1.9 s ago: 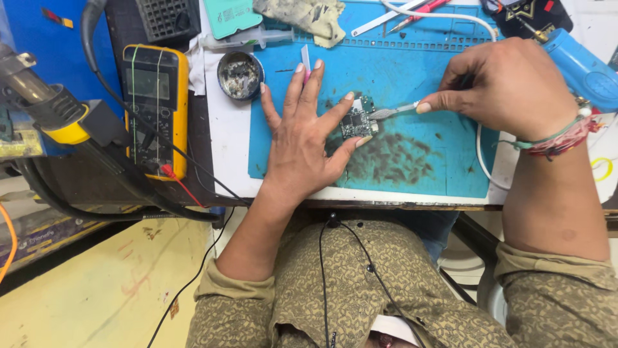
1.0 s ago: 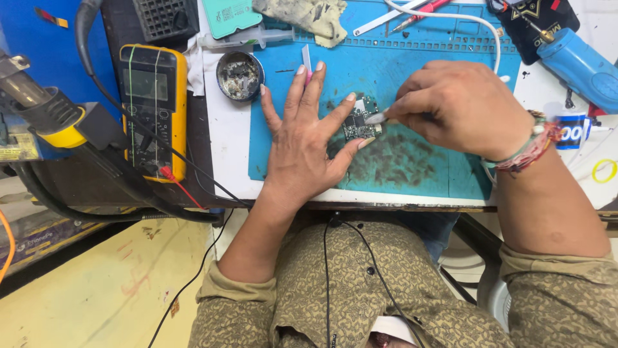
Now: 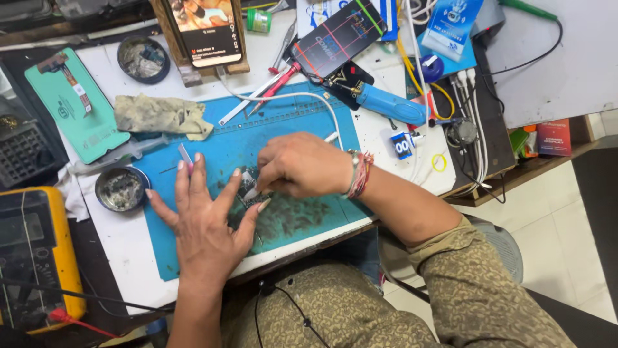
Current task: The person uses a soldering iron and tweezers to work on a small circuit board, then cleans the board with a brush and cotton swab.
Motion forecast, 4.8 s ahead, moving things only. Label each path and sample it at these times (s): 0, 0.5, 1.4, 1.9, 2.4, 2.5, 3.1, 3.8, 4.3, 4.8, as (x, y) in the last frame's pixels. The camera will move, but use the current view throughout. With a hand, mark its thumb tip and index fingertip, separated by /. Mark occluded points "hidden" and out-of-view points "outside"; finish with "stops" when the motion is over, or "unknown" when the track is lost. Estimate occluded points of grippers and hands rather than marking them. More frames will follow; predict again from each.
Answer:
white-handled small brush: (254, 193) (243, 194) (236, 191) (233, 193) (233, 193) (241, 188) (230, 195) (236, 189) (230, 193) (229, 200)
small green circuit board: (251, 188) (237, 196) (229, 189) (227, 189) (229, 188) (231, 193) (229, 188) (233, 188) (223, 193) (219, 198)
left hand: (258, 210)/(237, 177) (244, 217)/(224, 184) (238, 208)/(223, 172) (238, 209)/(222, 172) (240, 210)/(224, 171) (235, 214)/(220, 176) (237, 209)/(224, 172) (239, 211)/(227, 171) (231, 216)/(218, 178) (226, 219)/(212, 181)
right hand: (273, 193)/(265, 193) (261, 196)/(256, 196) (259, 196)/(252, 191) (258, 194)/(246, 191) (255, 196)/(246, 194) (259, 189)/(250, 187) (255, 195)/(247, 193) (259, 193)/(250, 188) (253, 191)/(241, 191) (253, 197)/(238, 196)

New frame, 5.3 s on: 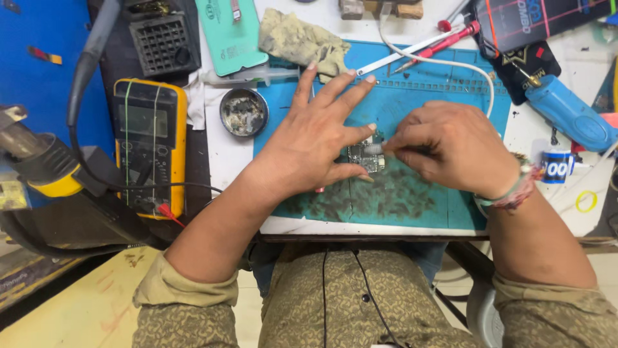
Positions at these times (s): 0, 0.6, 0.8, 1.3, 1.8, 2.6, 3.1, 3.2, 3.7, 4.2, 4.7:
white-handled small brush: (378, 148) (374, 155) (367, 156) (369, 161) (367, 161) (379, 158) (380, 153) (375, 166) (384, 160) (387, 160) (388, 166)
right hand: (401, 158)/(390, 150) (401, 166)/(384, 159) (398, 170)/(382, 164) (394, 175)/(383, 167) (395, 175)/(379, 167) (404, 168)/(388, 159) (405, 164)/(390, 157) (403, 178)/(389, 170) (410, 172)/(398, 167) (412, 170)/(398, 163) (409, 177)/(399, 169)

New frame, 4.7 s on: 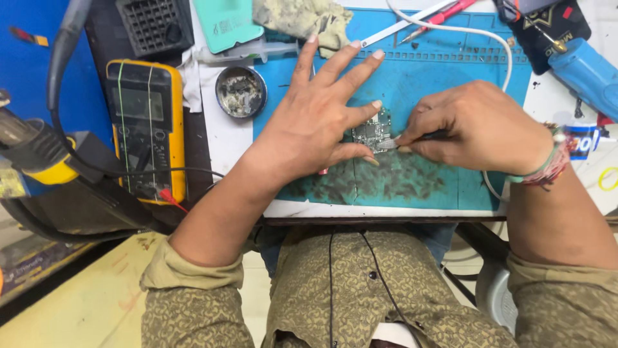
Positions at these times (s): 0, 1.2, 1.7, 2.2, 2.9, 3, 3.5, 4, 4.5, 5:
white-handled small brush: (391, 143) (417, 125) (387, 136) (390, 142) (384, 133) (403, 127) (383, 130) (387, 127) (405, 122) (398, 135)
left hand: (368, 160)/(377, 105) (367, 166)/(381, 108) (367, 160)/(375, 112) (363, 160)/(374, 112) (368, 160)/(368, 114) (370, 158)/(365, 112) (375, 152)/(363, 107) (374, 152)/(362, 108) stops
right hand: (413, 154)/(403, 145) (438, 134)/(431, 125) (412, 149)/(405, 139) (408, 153)/(403, 146) (410, 145)/(399, 135) (422, 137)/(416, 126) (409, 145)/(402, 133) (412, 139)/(401, 130) (426, 132)/(415, 121) (423, 144)/(412, 136)

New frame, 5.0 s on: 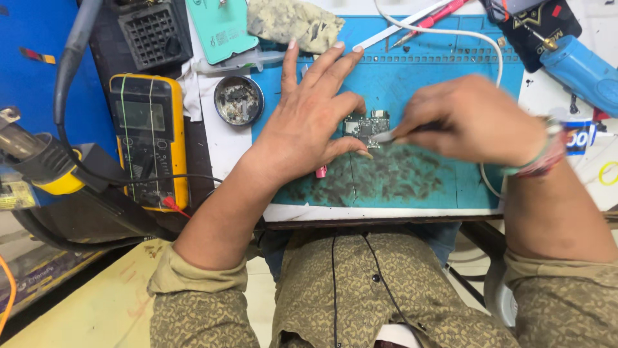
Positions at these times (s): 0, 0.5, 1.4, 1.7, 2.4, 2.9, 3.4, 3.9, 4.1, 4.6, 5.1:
white-handled small brush: (388, 136) (372, 137) (383, 132) (387, 128) (381, 132) (397, 120) (373, 136) (378, 136) (389, 123) (381, 136) (374, 146)
right hand: (412, 145)/(401, 137) (400, 148)/(387, 139) (407, 141)/(396, 135) (412, 138)/(399, 131) (403, 141)/(390, 131) (419, 124)/(404, 118) (411, 138)/(385, 132) (418, 135)/(390, 133) (421, 120)/(398, 114) (422, 138)/(390, 134) (413, 147)/(385, 146)

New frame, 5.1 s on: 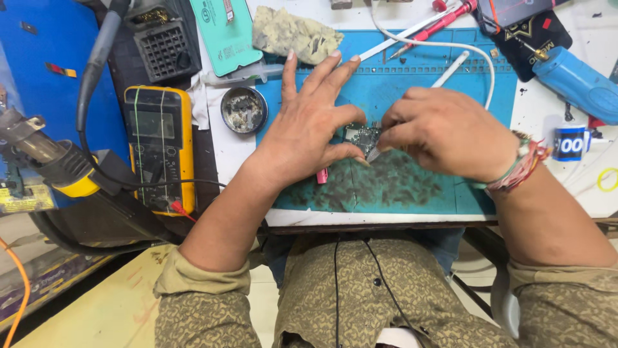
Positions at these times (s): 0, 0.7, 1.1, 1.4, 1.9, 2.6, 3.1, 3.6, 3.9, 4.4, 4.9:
white-handled small brush: (376, 152) (377, 141) (381, 132) (386, 123) (390, 128) (376, 153) (374, 151) (391, 132) (389, 140) (398, 123) (376, 141)
right hand: (414, 152)/(386, 151) (417, 135)/(390, 132) (424, 131)/(390, 127) (417, 119)/(395, 114) (417, 123)/(398, 119) (412, 153)/(386, 151) (409, 149)/(384, 149) (418, 130)/(399, 131) (422, 138)/(400, 140) (424, 119)/(407, 117) (415, 145)/(388, 137)

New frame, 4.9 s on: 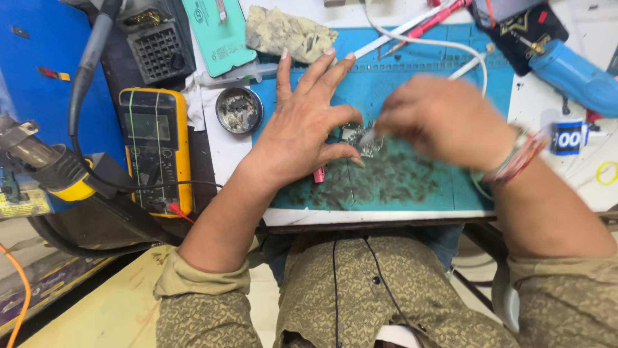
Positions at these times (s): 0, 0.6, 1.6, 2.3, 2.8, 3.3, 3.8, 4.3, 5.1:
white-handled small brush: (370, 136) (381, 108) (374, 131) (367, 146) (383, 110) (382, 118) (378, 124) (378, 119) (442, 119)
small green circuit board: (362, 139) (364, 140) (366, 140) (363, 141) (362, 145) (353, 154) stops
left hand: (357, 162)/(354, 126) (205, 93)/(275, 45) (358, 165)/(359, 128) (356, 164)/(358, 127) (358, 167)/(363, 123) (311, 267)/(305, 262) (269, 224)/(257, 221) (278, 239)/(257, 228) (289, 267)/(274, 266)
right hand: (409, 140)/(381, 133) (403, 108)/(396, 103) (399, 131)/(387, 129) (401, 148)/(381, 145) (407, 112)/(399, 109) (389, 119)/(411, 118) (391, 115)/(406, 114) (380, 118)/(404, 113) (333, 148)/(329, 134)

